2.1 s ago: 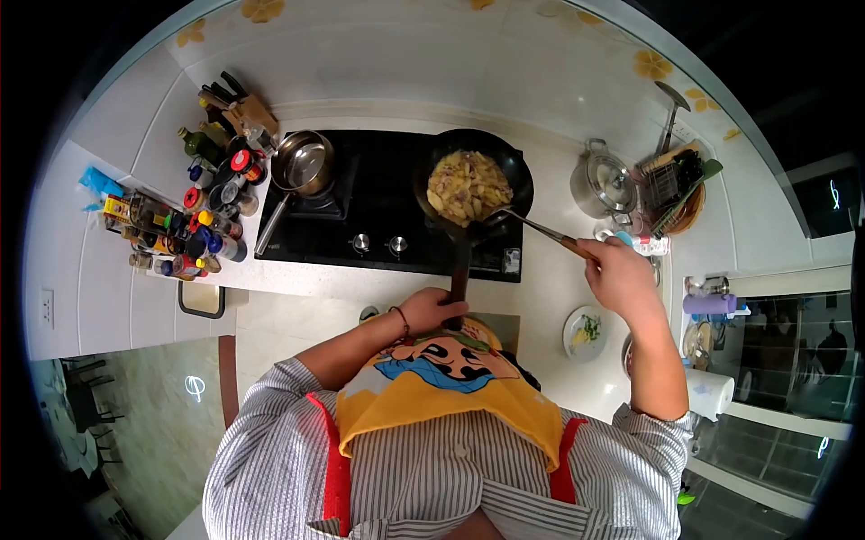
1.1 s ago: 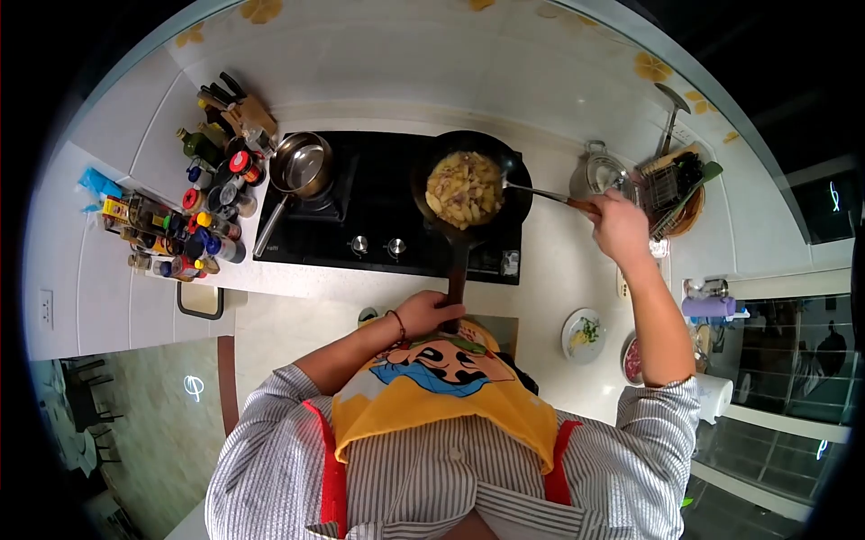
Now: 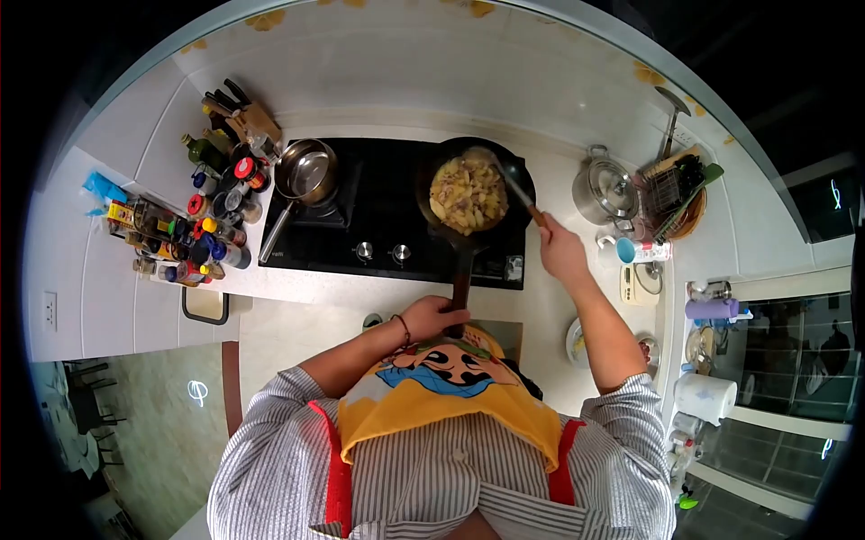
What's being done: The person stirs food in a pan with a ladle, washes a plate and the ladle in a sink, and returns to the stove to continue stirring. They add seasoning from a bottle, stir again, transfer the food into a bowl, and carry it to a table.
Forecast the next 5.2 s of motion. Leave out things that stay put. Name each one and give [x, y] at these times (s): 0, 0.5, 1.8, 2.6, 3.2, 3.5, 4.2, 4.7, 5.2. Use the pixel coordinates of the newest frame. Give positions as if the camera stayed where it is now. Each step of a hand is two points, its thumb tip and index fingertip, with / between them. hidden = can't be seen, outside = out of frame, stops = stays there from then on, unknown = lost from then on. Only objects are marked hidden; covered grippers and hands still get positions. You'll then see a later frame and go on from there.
steel ladle with wooden grip: [514, 186] [501, 199] [532, 227] [506, 237] [530, 217] [559, 217] [558, 206] [540, 185] [542, 184]
right hand: [546, 229]/[547, 215] [540, 245]/[538, 222] [595, 267]/[592, 256] [561, 269]/[558, 265] [591, 265]/[590, 250] [611, 245]/[608, 231] [608, 223]/[600, 212] [598, 206]/[587, 194] [601, 210]/[586, 196]

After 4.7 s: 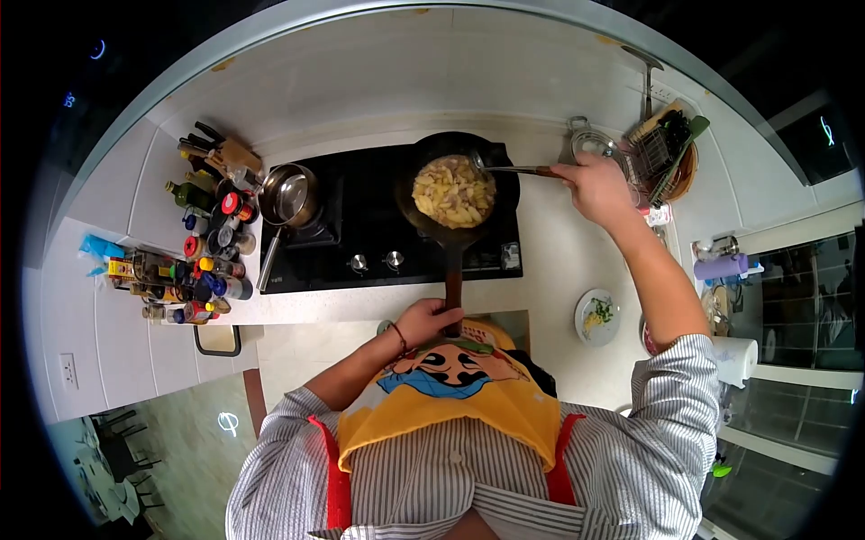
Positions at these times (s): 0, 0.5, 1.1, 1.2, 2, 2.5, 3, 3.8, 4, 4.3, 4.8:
steel ladle with wooden grip: [514, 169] [515, 168] [535, 197] [536, 204] [552, 227] [536, 226] stops
sauce squeeze bottle with red cap and label: [196, 313] [196, 313] [196, 313] [196, 313] [196, 313] [196, 313] [196, 313] [193, 312] [192, 314] [183, 343] [407, 281]
left hand: [463, 311]/[460, 322] [461, 312]/[458, 320] [463, 312]/[461, 321] [462, 313]/[459, 320] [462, 310]/[462, 317] [455, 311]/[454, 319] [417, 331]/[422, 319] [185, 319]/[181, 306] [187, 321]/[181, 313] [177, 347]/[170, 339] [374, 345]/[362, 302]
right hand: [575, 181]/[561, 170] [578, 184]/[560, 172] [589, 215]/[582, 203] [586, 218]/[580, 209] [609, 263]/[610, 252] [565, 255]/[571, 243] [483, 386]/[471, 378] [405, 412]/[403, 405] [402, 420]/[403, 413] [333, 386]/[329, 367] [390, 294]/[381, 266]

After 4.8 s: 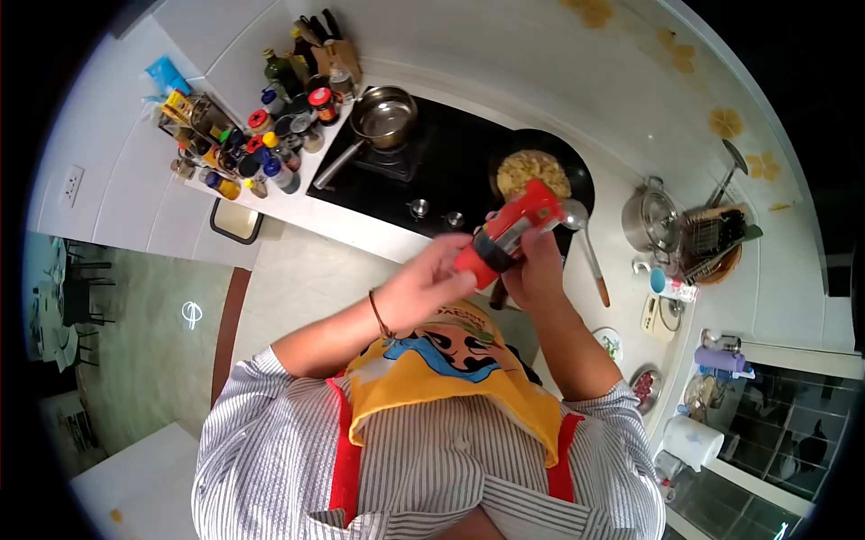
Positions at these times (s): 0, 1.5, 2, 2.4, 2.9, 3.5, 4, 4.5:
sauce squeeze bottle with red cap and label: [510, 234] [585, 228] [569, 154] [584, 138] [609, 162] [582, 148] [410, 202] [274, 213]
left hand: [469, 274]/[467, 231] [473, 245]/[454, 195] [384, 293]/[369, 273] [377, 296]/[364, 278] [393, 281]/[382, 260] [331, 270]/[330, 254] [299, 198]/[320, 193] [237, 213]/[260, 194]
right hand: [510, 234]/[503, 208] [609, 221]/[588, 204] [562, 158]/[575, 145] [575, 140]/[586, 132] [605, 156]/[613, 150] [577, 144]/[589, 140] [433, 181]/[420, 171] [270, 220]/[279, 203]

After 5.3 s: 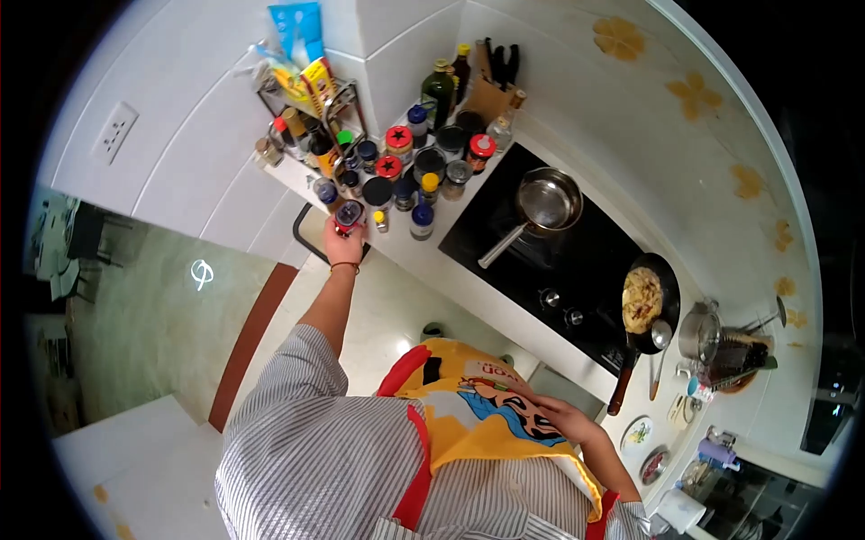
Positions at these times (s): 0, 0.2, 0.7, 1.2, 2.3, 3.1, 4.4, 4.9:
steel ladle with wooden grip: [660, 359] [660, 359] [661, 362] [673, 342] [673, 331] [668, 333] [672, 350] [688, 355]
left hand: [361, 225]/[346, 215] [365, 214]/[350, 208] [388, 276]/[375, 265] [634, 396]/[630, 389] [637, 405]/[628, 403] stops
right hand: [536, 413]/[522, 396] [567, 443]/[555, 428] [657, 409]/[670, 401] [683, 386]/[684, 384] [687, 378]/[685, 367] [684, 380]/[683, 369] [690, 391]/[687, 379] [706, 399]/[704, 387]

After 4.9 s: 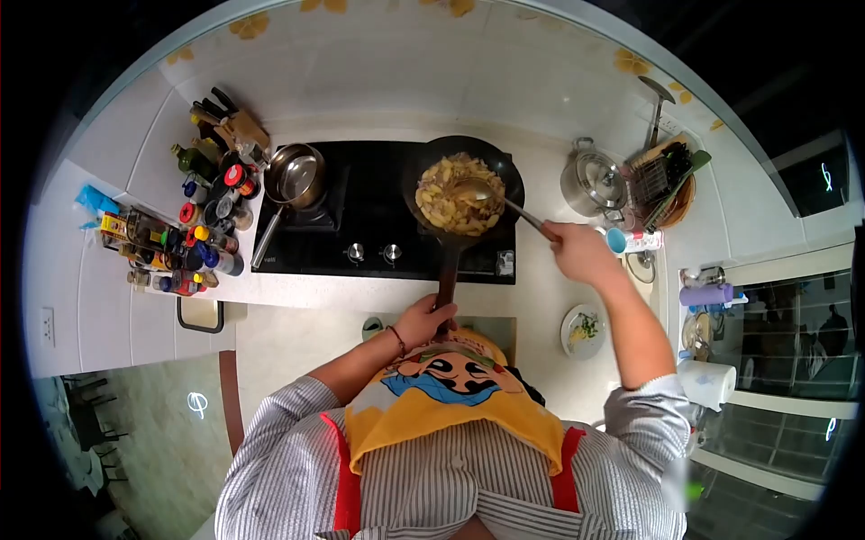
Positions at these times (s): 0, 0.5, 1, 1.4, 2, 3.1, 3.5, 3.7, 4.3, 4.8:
steel ladle with wooden grip: [515, 208] [512, 217] [496, 209] [522, 228] [491, 213] [486, 214] [508, 177] [479, 183] [509, 196] [494, 213]
right hand: [559, 242]/[549, 229] [546, 251]/[539, 243] [528, 241]/[519, 231] [572, 260]/[560, 248] [530, 245]/[523, 232] [521, 241]/[515, 229] [531, 219]/[529, 204] [500, 224]/[500, 214] [539, 235]/[531, 222] [536, 241]/[527, 227]

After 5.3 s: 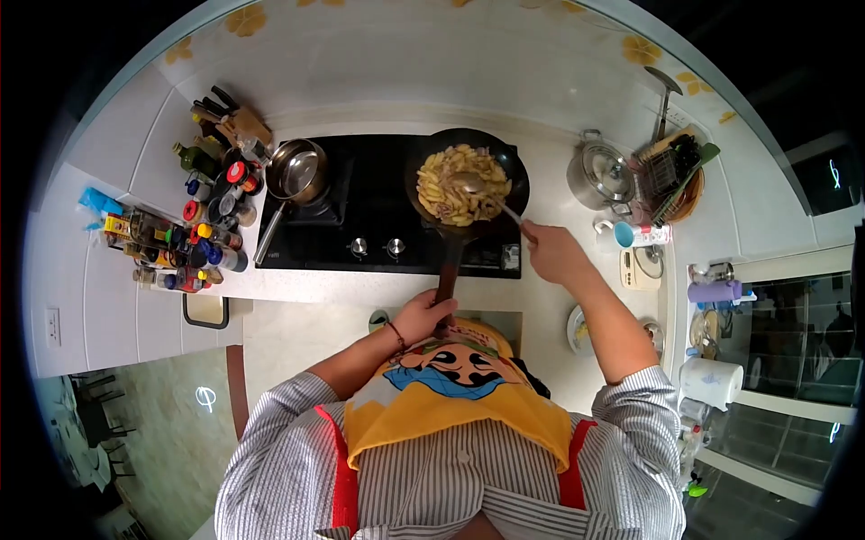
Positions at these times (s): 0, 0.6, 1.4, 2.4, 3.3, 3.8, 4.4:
steel ladle with wooden grip: [503, 205] [515, 203] [528, 205] [507, 176] [520, 211] [511, 219] [537, 274]
left hand: [454, 301]/[454, 306] [452, 300]/[452, 305] [453, 300]/[453, 305] [452, 301]/[451, 307] [453, 300]/[452, 307] [453, 303]/[454, 306] [462, 317]/[468, 326]
right hand: [535, 243]/[527, 230] [545, 242]/[539, 229] [563, 244]/[553, 231] [531, 215]/[529, 203] [558, 242]/[547, 227] [523, 256]/[521, 237] [467, 467]/[469, 442]

